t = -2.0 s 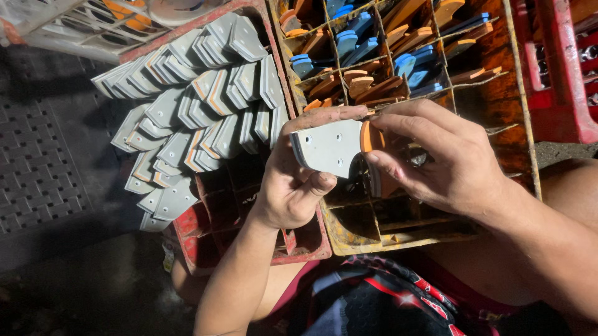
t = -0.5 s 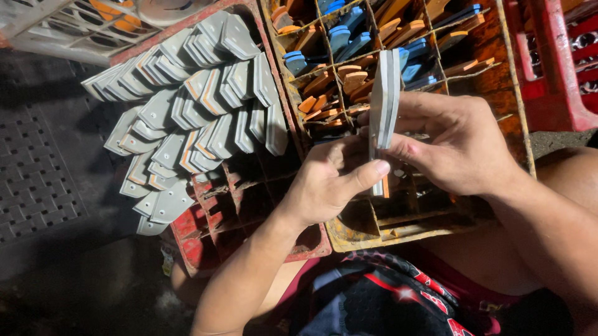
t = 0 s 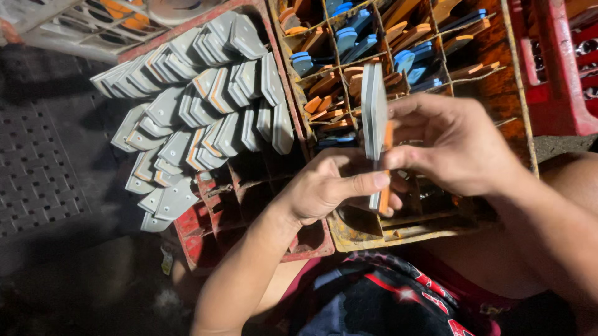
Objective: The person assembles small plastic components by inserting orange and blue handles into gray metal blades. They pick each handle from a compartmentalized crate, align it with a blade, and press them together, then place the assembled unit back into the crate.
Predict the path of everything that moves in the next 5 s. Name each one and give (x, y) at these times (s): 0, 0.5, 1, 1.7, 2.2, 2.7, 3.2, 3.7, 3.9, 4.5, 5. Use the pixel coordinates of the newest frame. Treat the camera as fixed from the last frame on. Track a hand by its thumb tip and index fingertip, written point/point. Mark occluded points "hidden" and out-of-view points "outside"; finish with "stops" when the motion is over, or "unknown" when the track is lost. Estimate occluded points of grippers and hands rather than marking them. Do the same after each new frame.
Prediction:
pair of gray blade plates: (375, 131) (379, 120) (382, 103) (395, 94) (391, 97) (380, 80) (390, 86) (416, 119) (396, 132) (354, 101) (260, 89)
orange plastic handle piece: (386, 168) (389, 155) (389, 166) (385, 156) (380, 155) (378, 140) (389, 153) (395, 150) (387, 162) (354, 154) (288, 147)
left hand: (383, 178)/(401, 167) (376, 179)/(371, 171) (381, 180)/(386, 192) (399, 191)/(385, 155) (391, 181)/(370, 147) (380, 160)/(360, 143) (407, 200)/(362, 156) (382, 172)/(371, 165) (382, 180)/(374, 166) (373, 174)/(358, 162) (317, 170)/(287, 124)
right hand: (392, 159)/(378, 119) (397, 146)/(399, 124) (403, 142)/(406, 118) (403, 143)/(417, 118) (411, 149)/(415, 126) (389, 143)/(395, 108) (400, 133)/(388, 121) (412, 149)/(401, 135) (402, 158)/(392, 143) (415, 188)/(398, 143) (379, 131)/(374, 113)

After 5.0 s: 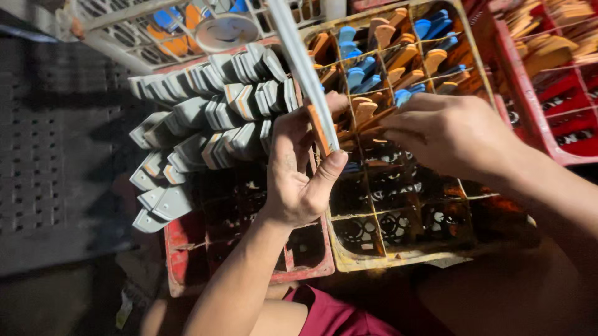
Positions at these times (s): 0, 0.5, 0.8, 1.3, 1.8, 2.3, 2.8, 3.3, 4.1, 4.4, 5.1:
pair of gray blade plates: (305, 75) (364, 76) (356, 45) (376, 93) (386, 98) (387, 97) (394, 99) (434, 87) (405, 116) (402, 115) (402, 120)
orange plastic handle piece: (319, 131) (361, 144) (351, 109) (354, 127) (379, 146) (380, 143) (382, 145) (417, 163) (404, 177) stops
orange plastic handle piece: hidden hidden (392, 109) (454, 115) (403, 137) (397, 140) (399, 142) (389, 145) (391, 154) (389, 153) (386, 158)
left hand: (344, 153)/(320, 110) (384, 168)/(366, 121) (376, 140)/(366, 101) (378, 159)/(379, 118) (396, 175)/(395, 135) (394, 175)/(395, 138) (410, 184)/(392, 128) (380, 157)/(364, 104) (396, 162)/(404, 157) (393, 159)/(402, 162) (393, 164)/(402, 157)
right hand: (389, 140)/(385, 125) (388, 135)/(388, 126) (426, 139)/(412, 126) (456, 99)/(443, 70) (411, 152)/(404, 104) (410, 148)/(401, 113) (403, 145)/(400, 114) (422, 151)/(407, 110) (399, 144)/(393, 120) (399, 144)/(395, 125) (393, 149)/(382, 137)

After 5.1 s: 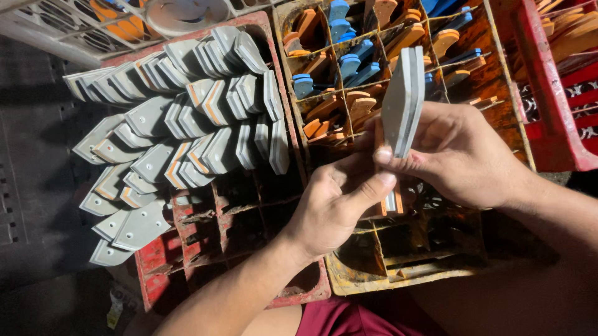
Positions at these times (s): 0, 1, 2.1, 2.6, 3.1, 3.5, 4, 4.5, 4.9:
pair of gray blade plates: (399, 121) (387, 138) (499, 134) (447, 139) (449, 119) (418, 134) (440, 111) (425, 118) (436, 109)
orange plastic handle piece: (399, 194) (396, 177) (460, 218) (460, 196) (449, 185) (434, 193) (441, 173) (432, 170) (436, 164)
orange plastic handle piece: (380, 168) (376, 182) (433, 204) (439, 196) (428, 186) (414, 195) (418, 174) (408, 179) (410, 174)
left hand: (388, 178)/(399, 166) (383, 188)/(404, 173) (415, 206)/(443, 204) (427, 141)/(450, 150) (410, 121)/(438, 154) (417, 143)/(437, 160) (398, 121)/(435, 178) (412, 133)/(435, 164) (404, 109)/(449, 147)
right hand: (388, 158)/(375, 141) (404, 165)/(376, 139) (525, 21)/(454, 143) (596, 7)/(474, 124) outside/(457, 122) (509, 26)/(425, 112) (523, 43)/(424, 93) (450, 146)/(419, 127) (468, 166)/(424, 115)

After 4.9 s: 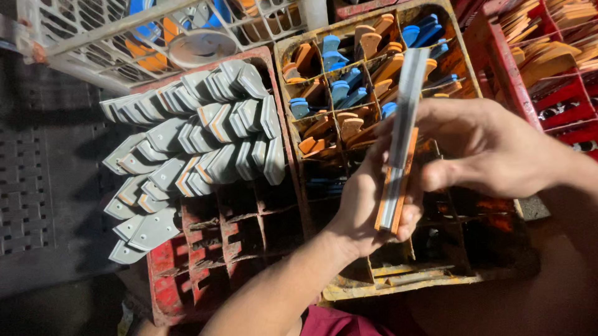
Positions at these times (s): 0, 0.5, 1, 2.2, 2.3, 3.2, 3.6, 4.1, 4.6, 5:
pair of gray blade plates: (403, 135) (398, 169) (416, 164) (407, 180) (421, 184) (414, 100) (414, 79) (419, 75) (410, 85) (409, 85)
orange plastic handle piece: (406, 182) (399, 206) (407, 213) (412, 230) (416, 233) (398, 170) (406, 143) (408, 139) (405, 141) (404, 141)
orange plastic handle piece: (384, 191) (385, 190) (393, 191) (395, 213) (399, 216) (380, 157) (425, 140) (433, 137) (426, 138) (425, 133)
left hand: (380, 136)/(420, 168) (419, 174)/(425, 182) (381, 137)/(436, 151) (391, 168)/(417, 185) (391, 166)/(419, 179) (372, 165)/(418, 146) (444, 197)/(428, 119) (423, 178)/(421, 138) (425, 178)/(418, 144) (424, 180)/(417, 141)
right hand: (426, 183)/(390, 140) (411, 187)/(381, 160) (427, 176)/(396, 142) (453, 120)/(397, 158) (472, 132)/(394, 162) (410, 139)/(392, 140) (422, 130)/(394, 127) (430, 124)/(402, 127) (420, 118)/(399, 128) (417, 132)/(397, 130)

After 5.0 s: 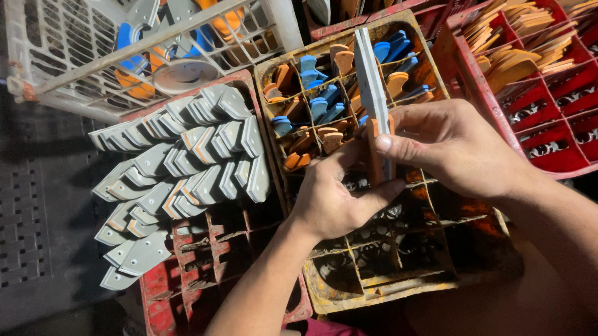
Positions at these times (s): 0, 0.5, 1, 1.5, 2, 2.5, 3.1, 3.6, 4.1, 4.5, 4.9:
pair of gray blade plates: (374, 101) (371, 95) (382, 94) (384, 99) (355, 95) hidden hidden hidden hidden hidden hidden
orange plastic handle piece: (374, 153) (373, 149) (388, 139) (385, 146) (378, 138) hidden hidden hidden hidden hidden hidden
orange plastic handle piece: (392, 145) (393, 138) (356, 147) hidden hidden hidden hidden hidden hidden hidden hidden
pair of gray blade plates: (146, 254) (146, 254) (146, 254) (146, 254) (146, 254) (146, 254) (135, 259) (21, 306) (374, 175) (320, 162) (329, 168)
left hand: (395, 190)/(388, 153) (393, 180)/(383, 140) (379, 162)/(367, 175) (380, 170)/(374, 159) (361, 171)/(352, 167) (73, 43)/(64, 34) (154, 273)/(119, 249) (141, 313)/(80, 288) (363, 239)/(342, 160) (322, 198)/(325, 170) (320, 205)/(326, 180)
right hand: (383, 145)/(368, 143) (383, 149)/(368, 127) (406, 122)/(390, 107) (396, 129)/(380, 97) (397, 137)/(378, 111) (388, 155)/(377, 115) (381, 169)/(382, 148) (351, 205)/(338, 172) (375, 203)/(360, 168) (360, 194)/(351, 192) (360, 187)/(353, 185)

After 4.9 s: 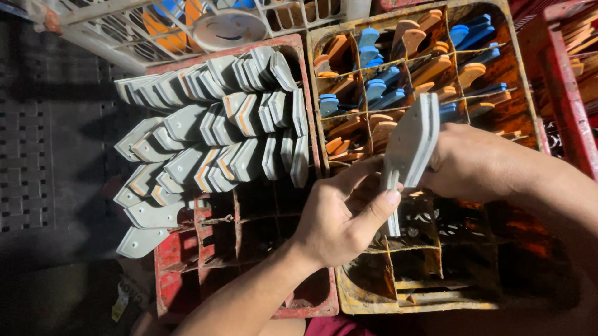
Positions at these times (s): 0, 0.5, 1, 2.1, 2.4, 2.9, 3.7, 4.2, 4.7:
pair of gray blade plates: (406, 157) (392, 146) (364, 144) (383, 153) (395, 160) (449, 176) (457, 163) (456, 171) (453, 162)
orange plastic handle piece: hidden hidden hidden hidden (439, 152) (396, 157) (387, 193) (391, 191) (400, 195)
left hand: (393, 197)/(398, 170) (390, 189)/(395, 182) (380, 178)/(385, 154) (385, 183)/(389, 167) (392, 194)/(399, 178) (401, 190)/(391, 183) (404, 215)/(381, 172) (406, 213)/(386, 184) (400, 195)/(401, 180)
right hand: (419, 182)/(410, 178) (408, 190)/(392, 182) (410, 183)/(413, 168) (413, 179)/(402, 153) (460, 139)/(465, 94) (401, 213)/(400, 162) (413, 192)/(402, 167) (417, 190)/(400, 160) (415, 188)/(404, 166)

